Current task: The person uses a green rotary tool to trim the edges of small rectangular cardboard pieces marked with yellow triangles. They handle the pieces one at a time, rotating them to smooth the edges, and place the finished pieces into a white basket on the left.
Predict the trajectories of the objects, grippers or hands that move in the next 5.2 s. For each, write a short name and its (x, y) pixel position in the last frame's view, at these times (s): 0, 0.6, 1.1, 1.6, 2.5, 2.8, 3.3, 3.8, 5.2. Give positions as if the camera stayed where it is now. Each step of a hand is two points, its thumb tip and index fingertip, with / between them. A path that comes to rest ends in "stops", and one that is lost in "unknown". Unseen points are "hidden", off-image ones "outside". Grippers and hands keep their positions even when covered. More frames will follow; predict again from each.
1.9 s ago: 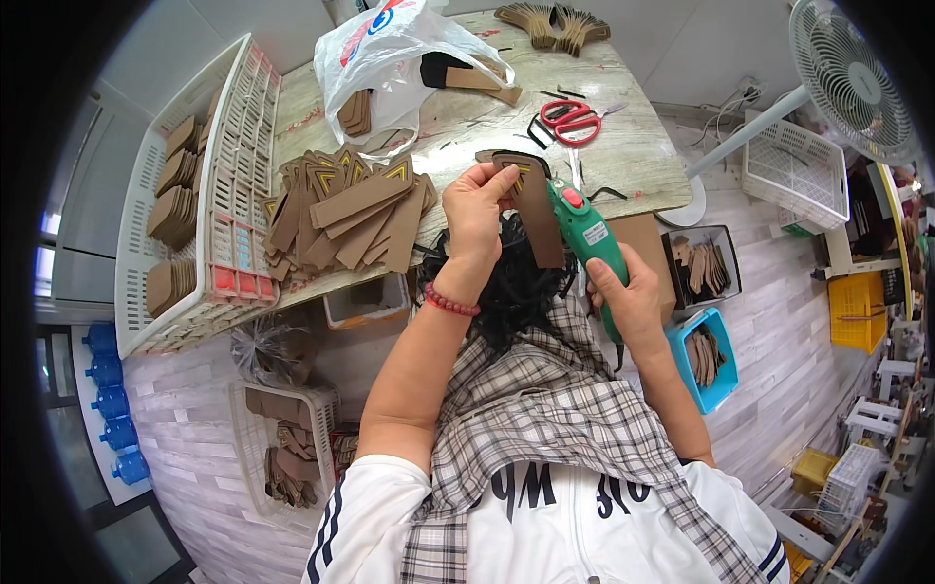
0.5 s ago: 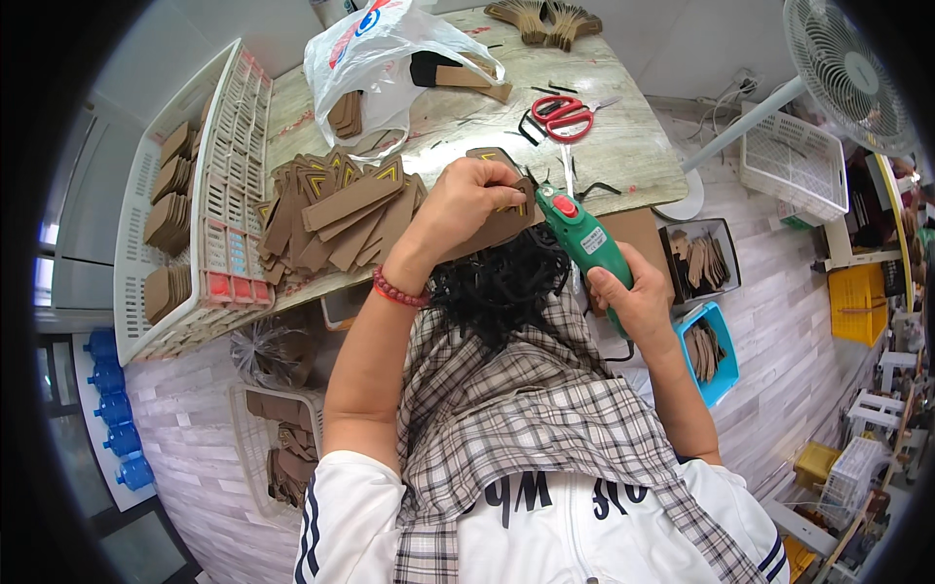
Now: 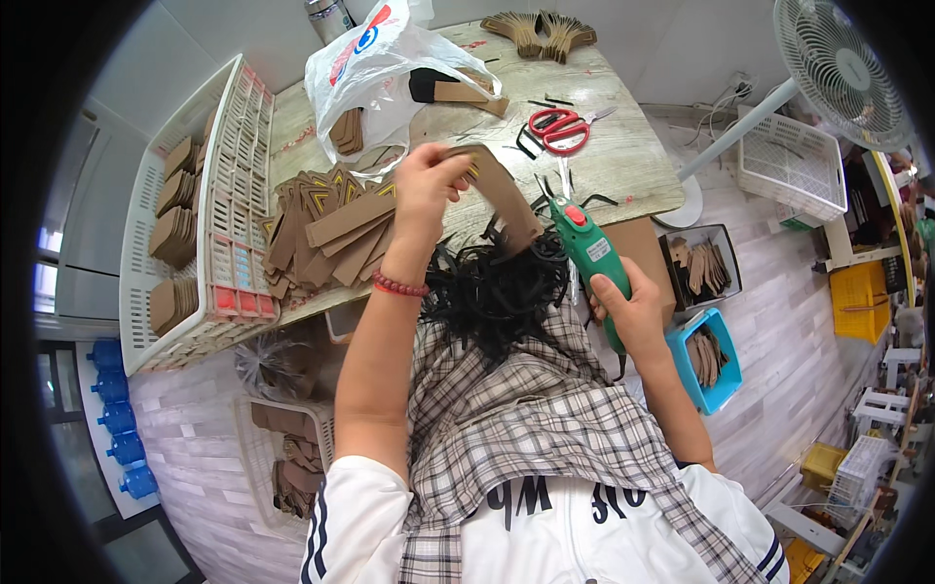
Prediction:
brown piece with yellow triangle: (500, 190) (449, 183) (451, 184) (380, 189) (342, 237) stops
brown piece with yellow triangle: (493, 174) (493, 174) (493, 174) (493, 174) (501, 185) (512, 187) (530, 206) (517, 217) (480, 193)
left hand: (463, 164)/(462, 166) (494, 203)/(500, 206) (497, 206)/(502, 210) (438, 187)/(446, 190) (471, 162)/(469, 159) (481, 160)/(483, 160) (506, 174)/(507, 177) (510, 182)/(515, 180) (468, 153)/(470, 151)

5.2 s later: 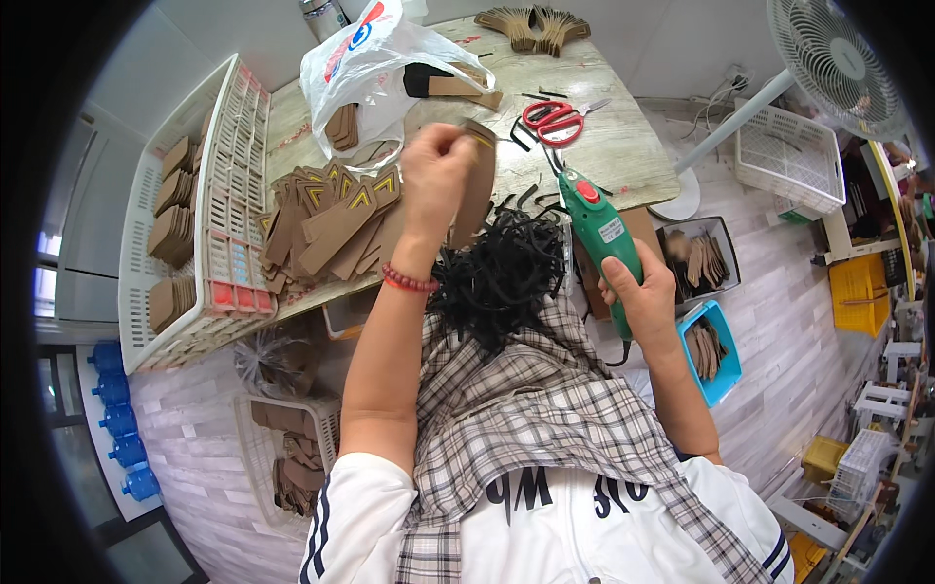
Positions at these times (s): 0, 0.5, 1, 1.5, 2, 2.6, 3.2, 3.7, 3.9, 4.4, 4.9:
green electric trimming tool: (603, 232) (589, 256) (580, 250) (570, 238) (587, 246) (591, 249) (593, 259) (584, 260) (580, 248) (579, 235) (574, 246)
brown piece with yellow triangle: (476, 182) (468, 178) (460, 171) (351, 185) (341, 229) stops
brown piece with yellow triangle: hidden hidden hidden hidden hidden hidden (463, 145) (485, 149) (492, 149) (486, 148) (509, 189)
small stack of brown pieces: hidden hidden hidden hidden hidden hidden (514, 140) (502, 168) (465, 161) stops
left hand: (465, 143)/(467, 141) (488, 190)/(488, 190) (498, 188)/(497, 182) (396, 178)/(396, 176) (354, 120)/(346, 118) (337, 113)/(324, 130) (477, 180)/(453, 150) (487, 153)/(469, 135) (492, 154)/(479, 129) (473, 131)/(473, 122) (482, 162)/(476, 160)
right hand: (602, 262)/(603, 250) (588, 283)/(592, 271) (580, 278)/(583, 266) (571, 265)/(574, 255) (589, 269)/(593, 257) (592, 269)/(596, 261) (594, 284)/(598, 272) (583, 284)/(586, 276) (579, 273)/(583, 268) (574, 258)/(579, 255) (570, 273)/(577, 262)

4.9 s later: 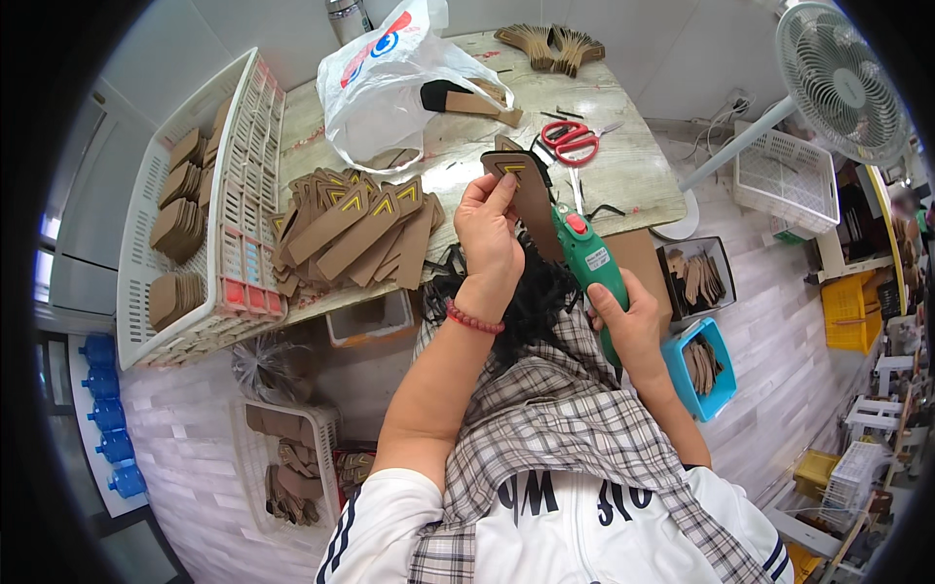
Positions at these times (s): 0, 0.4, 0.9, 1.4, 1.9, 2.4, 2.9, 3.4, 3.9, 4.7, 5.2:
brown piece with yellow triangle: (532, 204) (542, 215) (542, 234) (528, 219) (532, 229) (521, 238) (482, 215) (466, 194) (474, 191) (330, 222) (330, 222)
brown piece with yellow triangle: (507, 145) (507, 145) (507, 145) (507, 145) (507, 145) (507, 145) (507, 145) (507, 145) (507, 145) (518, 153) (526, 186)
left hand: (507, 176)/(502, 175) (519, 187)/(515, 187) (529, 198)/(527, 194) (519, 198)/(520, 186) (530, 209)/(532, 197) (524, 216)/(525, 209) (495, 220)/(502, 224) (510, 212)/(515, 208) (517, 216)/(522, 215) (517, 166)/(504, 147) (495, 157)/(494, 157)
right hand: (590, 287)/(593, 276) (596, 287)/(597, 277) (600, 288)/(601, 275) (599, 294)/(600, 279) (603, 291)/(603, 278) (608, 296)/(608, 281) (600, 302)/(602, 287) (591, 308)/(595, 293) (594, 306)/(597, 291) (599, 295)/(600, 289) (591, 280)/(593, 274)

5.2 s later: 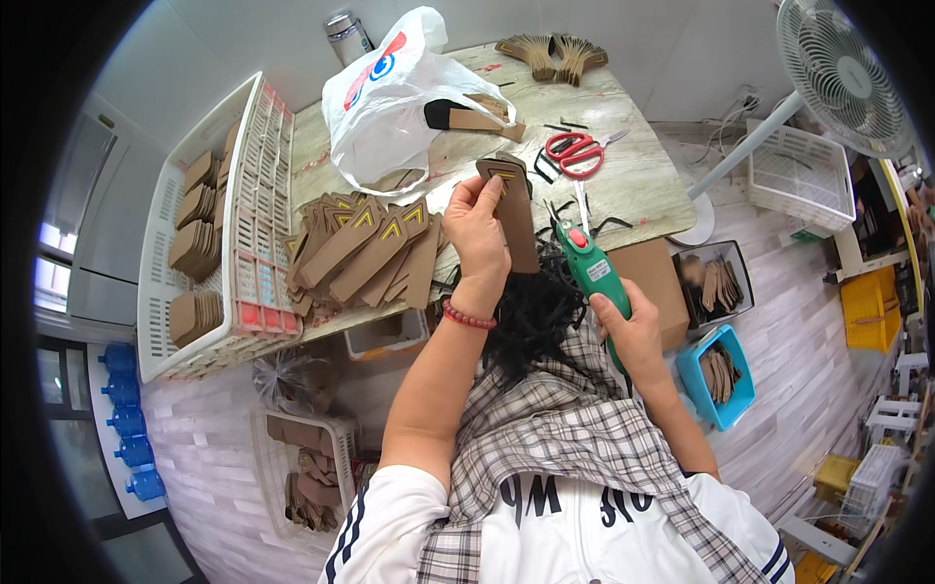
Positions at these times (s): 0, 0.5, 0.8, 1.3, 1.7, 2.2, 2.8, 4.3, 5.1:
green electric trimming tool: (593, 272) (598, 278) (598, 281) (601, 280) (608, 276) (608, 282) (613, 278) (594, 269) (609, 273)
brown piece with yellow triangle: (514, 213) (538, 239) (537, 240) (545, 245) (547, 259) (529, 240) (536, 254) (342, 241) (342, 241)
brown piece with yellow triangle: hidden (502, 191) (502, 191) (502, 191) (502, 191) (502, 191) (502, 191) (536, 215) (548, 259)
left hand: (494, 177)/(493, 177) (512, 203)/(509, 205) (508, 202)/(506, 204) (522, 208)/(520, 211) (533, 215)/(531, 214) (525, 210)/(527, 202) (540, 230)/(543, 226) (508, 187)/(509, 185) (534, 218)/(537, 213)

